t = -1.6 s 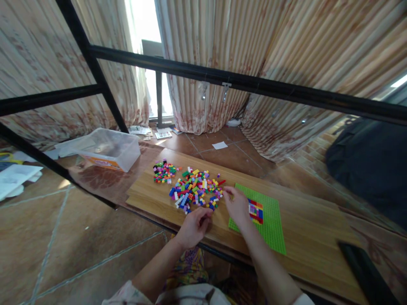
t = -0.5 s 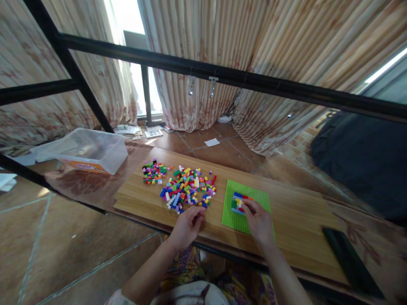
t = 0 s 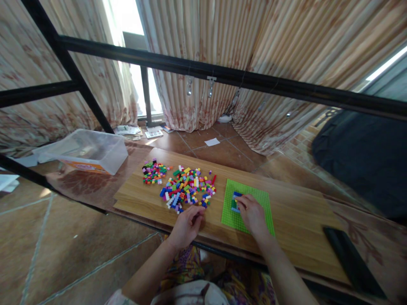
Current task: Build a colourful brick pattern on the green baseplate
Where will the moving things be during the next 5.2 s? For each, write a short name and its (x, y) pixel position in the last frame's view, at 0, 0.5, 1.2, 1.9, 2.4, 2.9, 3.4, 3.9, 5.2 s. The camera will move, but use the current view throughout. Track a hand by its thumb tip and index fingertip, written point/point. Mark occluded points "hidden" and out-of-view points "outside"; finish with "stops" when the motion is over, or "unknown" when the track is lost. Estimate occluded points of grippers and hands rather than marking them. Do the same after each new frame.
left hand: (201, 217)/(207, 213) (201, 217)/(207, 213) (201, 217)/(207, 212) (200, 216)/(205, 211) (192, 217)/(200, 219) (194, 217)/(202, 217) (196, 216)/(202, 216) stops
right hand: (239, 201)/(233, 202) (240, 201)/(235, 200) (240, 196)/(243, 195) (247, 197)/(246, 195) (205, 213)/(202, 210) (201, 215)/(199, 216) (206, 217)/(201, 215) (237, 200)/(234, 198) (234, 206)/(237, 198)

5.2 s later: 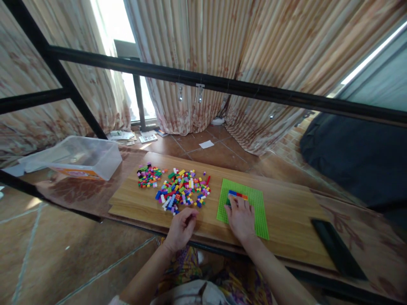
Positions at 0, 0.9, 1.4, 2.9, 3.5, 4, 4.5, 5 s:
small lavender brick: hidden hidden hidden (234, 207) (228, 216) (228, 215) (225, 203) (225, 202)
left hand: (194, 217)/(199, 217) (195, 218)/(200, 218) (195, 220)/(200, 220) (186, 208)/(187, 200) (186, 210)/(189, 203) stops
right hand: (229, 204)/(231, 196) (241, 210)/(242, 202) (244, 210)/(245, 203) (233, 210)/(233, 208) (231, 218)/(228, 213) (228, 215)/(227, 215) (227, 203)/(225, 204) (227, 203)/(225, 204)

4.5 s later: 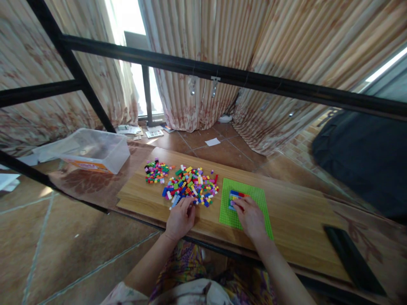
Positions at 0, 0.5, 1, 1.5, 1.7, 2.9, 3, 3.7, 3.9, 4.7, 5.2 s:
right hand: (235, 203)/(232, 204) (234, 204)/(232, 204) (236, 202)/(233, 203) (239, 197)/(245, 192) (237, 197)/(246, 192) (232, 206)/(230, 201) (222, 210)/(220, 204) (204, 204)/(202, 201) (205, 203)/(202, 199) (235, 206)/(233, 205) (232, 203)/(230, 202)

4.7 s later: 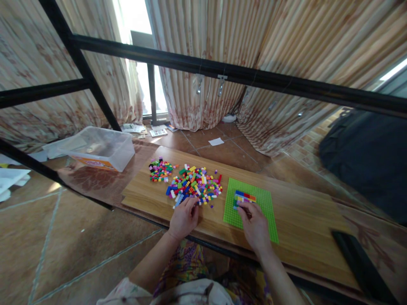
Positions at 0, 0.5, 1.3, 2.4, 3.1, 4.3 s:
left hand: (196, 207)/(201, 202) (196, 207)/(201, 202) (197, 207)/(201, 202) (196, 207)/(201, 202) (196, 206)/(201, 203) (198, 210)/(201, 211)
right hand: (239, 207)/(237, 206) (237, 204)/(234, 202) (240, 203)/(238, 201) (237, 208)/(235, 201) (239, 208)/(237, 201) (216, 217)/(212, 211)

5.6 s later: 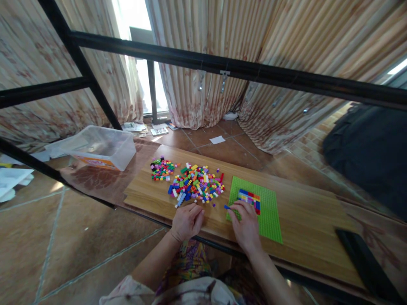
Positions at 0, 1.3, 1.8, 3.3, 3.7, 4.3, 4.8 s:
long light-blue brick: (181, 199) (181, 199) (181, 199) (181, 199) (181, 199) (206, 220) (234, 216)
narrow blue brick: (227, 208) (242, 194) stops
left hand: (203, 212)/(201, 218) (204, 212)/(203, 216) (204, 212)/(203, 216) (179, 213)/(177, 204) (180, 205)/(181, 203) (201, 222)/(202, 225) (198, 207)/(199, 208)
right hand: (230, 208)/(229, 208) (247, 202)/(248, 201) (244, 198)/(248, 195) (244, 228)/(240, 223) (209, 217)/(204, 213) (211, 223)/(204, 219) (241, 220)/(234, 218)

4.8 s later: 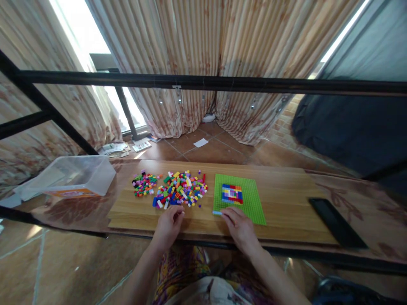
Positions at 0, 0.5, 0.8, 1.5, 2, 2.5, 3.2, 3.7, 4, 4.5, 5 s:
long light-blue brick: (218, 213) (234, 199) (233, 201) (236, 201) (233, 200) (235, 203) stops
left hand: (183, 213)/(185, 214) (195, 212)/(200, 207) (222, 215)/(227, 203) (226, 213)/(229, 200) (224, 215)/(230, 201) (221, 223)/(224, 211) (159, 212)/(159, 207) (159, 208)/(162, 201) (154, 210)/(158, 203) (163, 205)/(160, 197) (157, 209)/(157, 200)
right hand: (224, 215)/(219, 214) (238, 201)/(235, 202) (238, 201)/(236, 202) (243, 196)/(242, 197) (239, 197)/(241, 197) (244, 196)/(242, 198) (244, 202)/(245, 201) stops

